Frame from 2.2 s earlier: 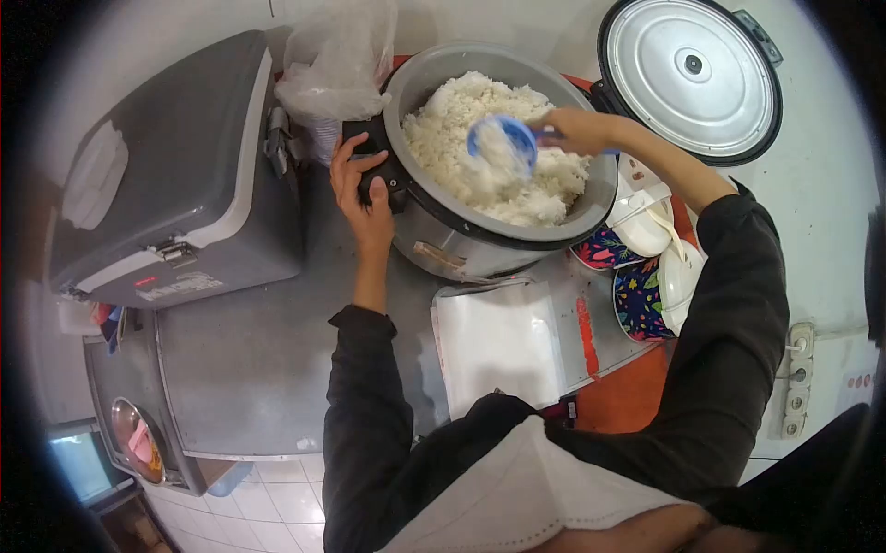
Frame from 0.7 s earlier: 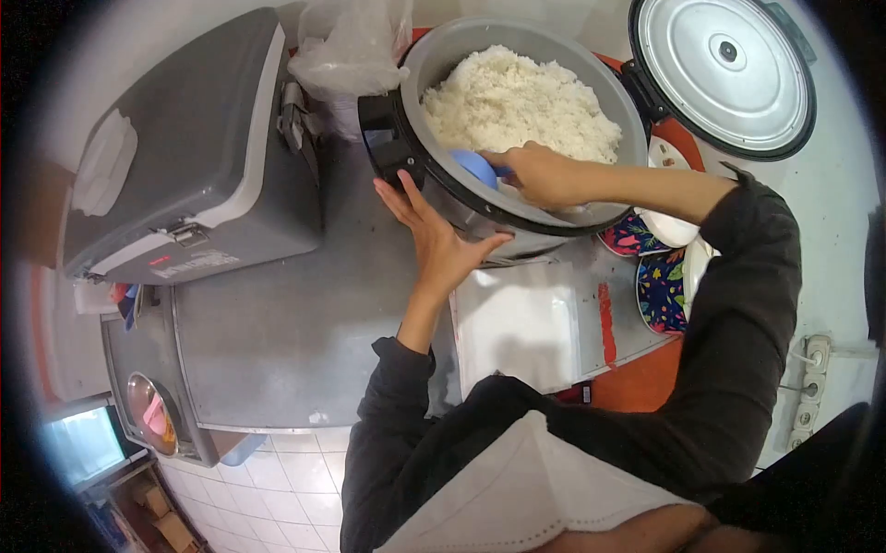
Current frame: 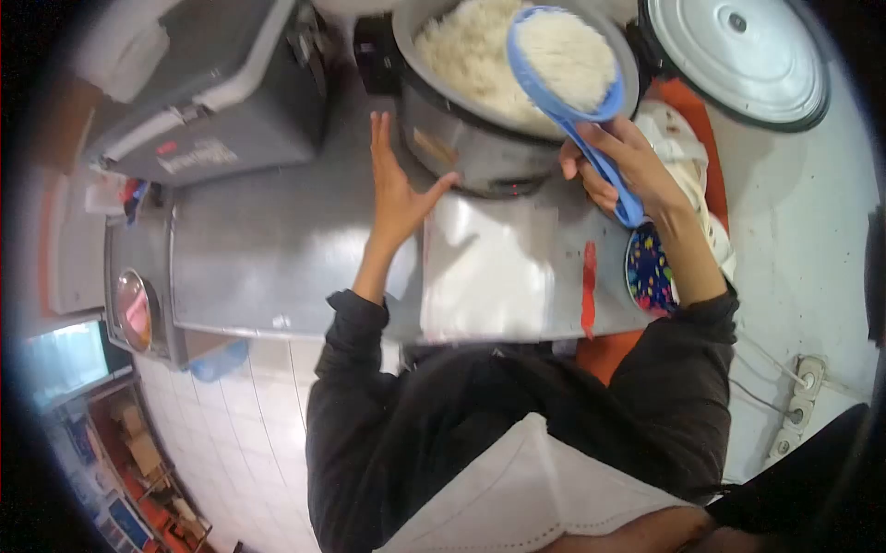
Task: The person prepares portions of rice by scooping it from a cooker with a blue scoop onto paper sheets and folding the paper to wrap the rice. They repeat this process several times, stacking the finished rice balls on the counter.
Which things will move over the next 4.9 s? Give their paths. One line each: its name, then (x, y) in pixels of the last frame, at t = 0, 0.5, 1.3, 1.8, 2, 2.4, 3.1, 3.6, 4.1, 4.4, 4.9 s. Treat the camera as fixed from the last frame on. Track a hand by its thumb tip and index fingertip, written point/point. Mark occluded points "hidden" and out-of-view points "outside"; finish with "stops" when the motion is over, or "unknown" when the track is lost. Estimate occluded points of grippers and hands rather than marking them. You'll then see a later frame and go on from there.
blue rice scoop: (573, 91) (493, 269) hidden hidden hidden hidden hidden hidden hidden hidden hidden
white paper rice wrapper: (489, 270) (489, 270) (489, 270) (489, 270) (493, 268) (494, 278) (493, 274) (486, 279) (486, 282) (490, 288) (495, 283)
round portion of rice: (568, 59) (530, 178) (496, 270) (496, 270) (496, 270) (496, 270) (496, 270) (496, 270) (496, 270) (496, 270) hidden
left hand: (454, 171)/(383, 111) (463, 311)/(457, 245) (520, 336)/(530, 306) (547, 325)/(544, 300) (571, 357)/(578, 354) (501, 237)/(517, 220) (509, 238)/(517, 222) (502, 240)/(508, 224) (507, 242)/(506, 219) (497, 286)/(517, 272) (494, 306)/(513, 286)
right hand: (577, 124)/(556, 123) (512, 276)/(496, 258) (656, 108)/(659, 84) (545, 212)/(548, 202) (550, 216)/(550, 208) (557, 238)/(556, 232) (551, 246)/(551, 231) (541, 293)/(549, 291) (536, 320)/(533, 308) (528, 331)/(529, 314) (534, 273)/(537, 266)

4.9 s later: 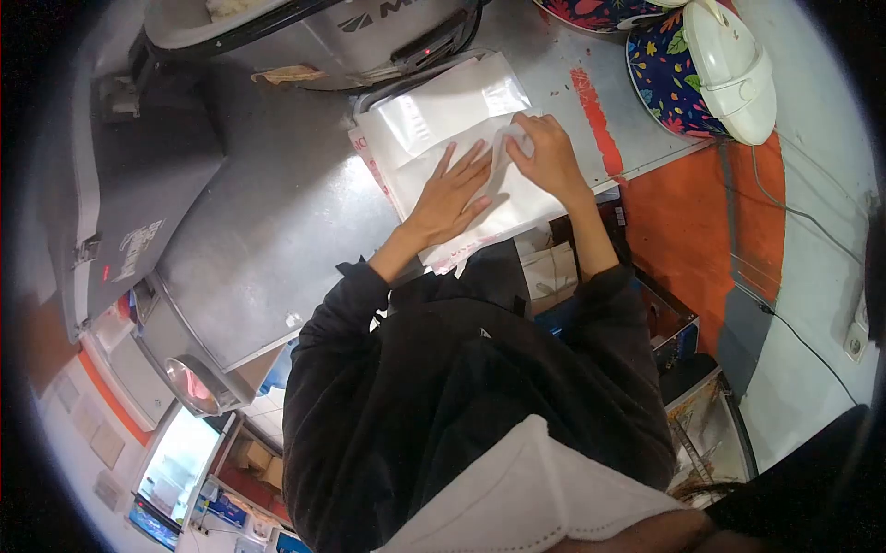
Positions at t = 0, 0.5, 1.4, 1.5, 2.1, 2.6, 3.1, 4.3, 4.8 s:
white paper rice wrapper: (478, 166) (464, 157) (465, 164) (464, 161) (475, 167) (442, 159) (281, 247) (155, 278) (159, 280)
left hand: (486, 195)/(498, 162) (432, 171)/(418, 161) (427, 194)/(430, 179) (425, 172)/(427, 162) (441, 142)/(439, 140) (453, 164)/(419, 149) (288, 271)/(265, 240) (157, 266)/(136, 292) (161, 127)/(118, 119)
right hand: (511, 138)/(510, 128) (502, 130)/(507, 117) (516, 145)/(499, 139) (500, 137)/(483, 128) (501, 162)/(485, 146) (468, 144)/(457, 127) (265, 216)/(273, 204) (150, 37)/(144, 34) unknown

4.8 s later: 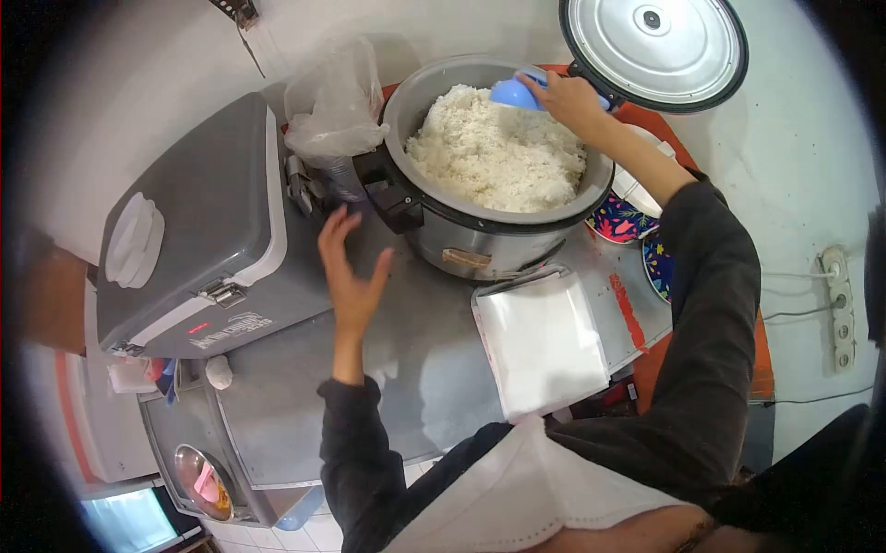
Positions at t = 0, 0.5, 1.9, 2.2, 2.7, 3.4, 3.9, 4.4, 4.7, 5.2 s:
blue rice scoop: (519, 93) (457, 167) (470, 193) (468, 182) (596, 274) (540, 341) (553, 308) (539, 270) (528, 242) (504, 186)
round portion of rice: hidden hidden hidden (455, 182) (595, 262) (566, 313) (550, 337) stops
left hand: (388, 249)/(355, 213) (444, 225)/(394, 187) (444, 220)/(392, 183) (442, 221)/(390, 184) (498, 313)/(459, 277) (527, 379)/(510, 322) (524, 364)/(504, 330) unknown
right hand: (548, 95)/(522, 72) (477, 154)/(459, 149) (502, 197)/(482, 183) (496, 176)/(476, 168) (597, 306)/(578, 294) (573, 334)/(548, 332) (587, 310)/(575, 306) unknown

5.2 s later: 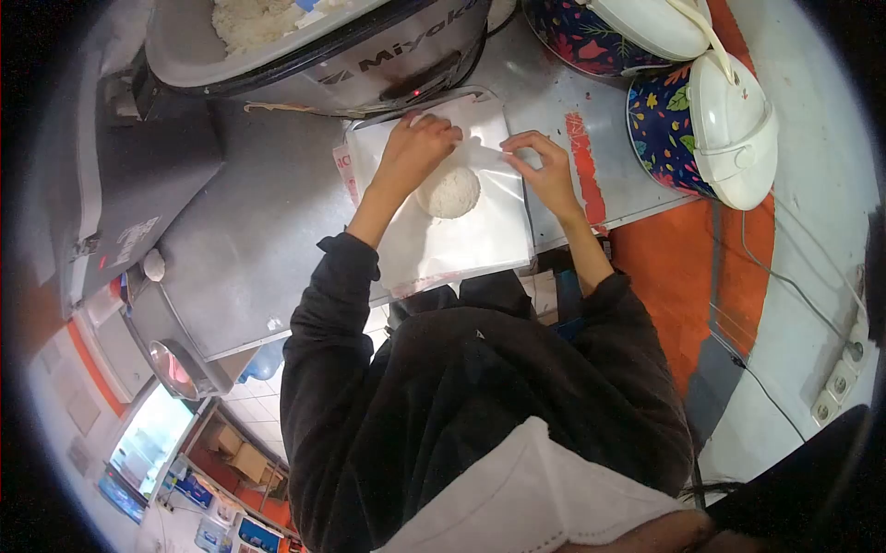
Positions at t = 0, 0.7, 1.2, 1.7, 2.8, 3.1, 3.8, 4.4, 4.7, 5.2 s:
white paper rice wrapper: (451, 205) (450, 204) (449, 219) (446, 226) (454, 211) (444, 194) (439, 195) (447, 190) (411, 199) (296, 297)
left hand: (455, 142)/(458, 127) (458, 163)/(455, 144) (477, 196)/(493, 165) (474, 213)/(487, 189) (422, 203)/(407, 191) (410, 203)/(410, 196) (408, 185)/(407, 176) (422, 162)/(413, 161) (433, 200)/(414, 185) (326, 299)/(294, 263)
right hand: (504, 155)/(507, 142) (519, 222)/(518, 214) (505, 253)/(496, 236) (485, 201)/(493, 192) (504, 194)/(503, 177) (482, 186)/(475, 175) (475, 181)/(465, 164) (476, 197)/(469, 180) (444, 195)/(443, 183) (313, 245)/(307, 236)

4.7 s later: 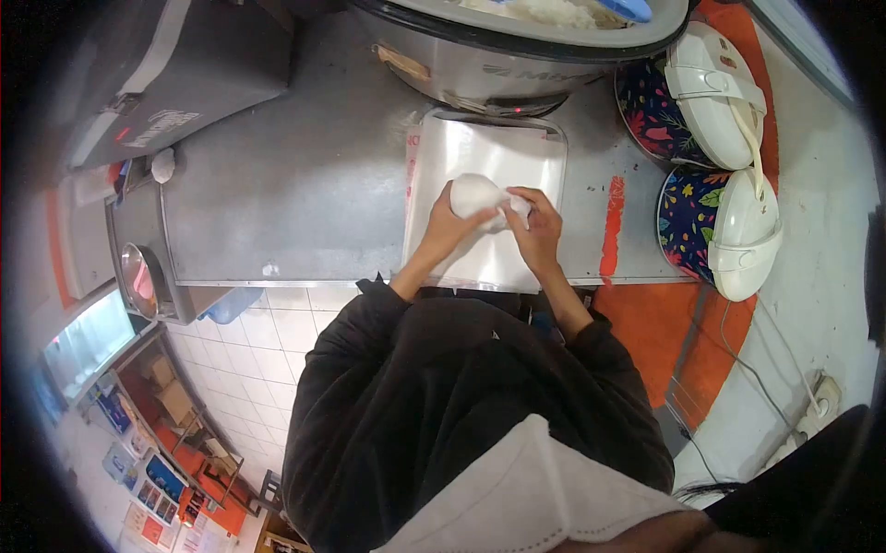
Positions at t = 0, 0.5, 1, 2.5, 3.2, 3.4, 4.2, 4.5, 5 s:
blue rice scoop: (627, 8) (627, 8) (627, 8) outside outside outside (454, 8) outside outside
white paper rice wrapper: (479, 199) (361, 244) (191, 159) (178, 160) stops
left hand: (493, 207)/(475, 187) (375, 261)/(360, 214) (200, 151)/(189, 153) (386, 24)/outside (391, 23)/outside stops
right hand: (504, 207)/(508, 196) (374, 205)/(365, 194) (348, 162)/(374, 130) outside outside outside outside outside outside

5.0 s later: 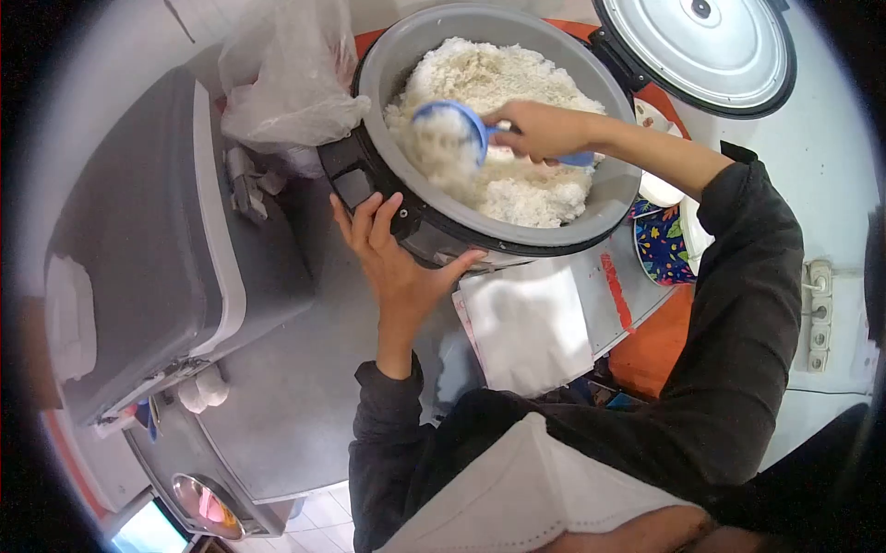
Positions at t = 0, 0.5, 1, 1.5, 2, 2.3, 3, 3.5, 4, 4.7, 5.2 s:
blue rice scoop: (457, 134) (461, 183) (488, 179) (560, 140) (567, 323) (537, 330) hidden hidden (499, 125) (499, 125) hidden
round portion of rice: hidden hidden (475, 189) (563, 132) (559, 315) (551, 319) (534, 328) stops
left hand: (478, 249)/(398, 192) (476, 249)/(397, 191) (475, 248)/(396, 194) (479, 255)/(403, 203) (520, 373)/(514, 317) (521, 373)/(507, 314) unknown
right hand: (492, 151)/(469, 135) (512, 192)/(460, 154) (510, 178)/(469, 154) (599, 209)/(572, 196) (582, 333)/(575, 312) (565, 327)/(543, 324) unknown

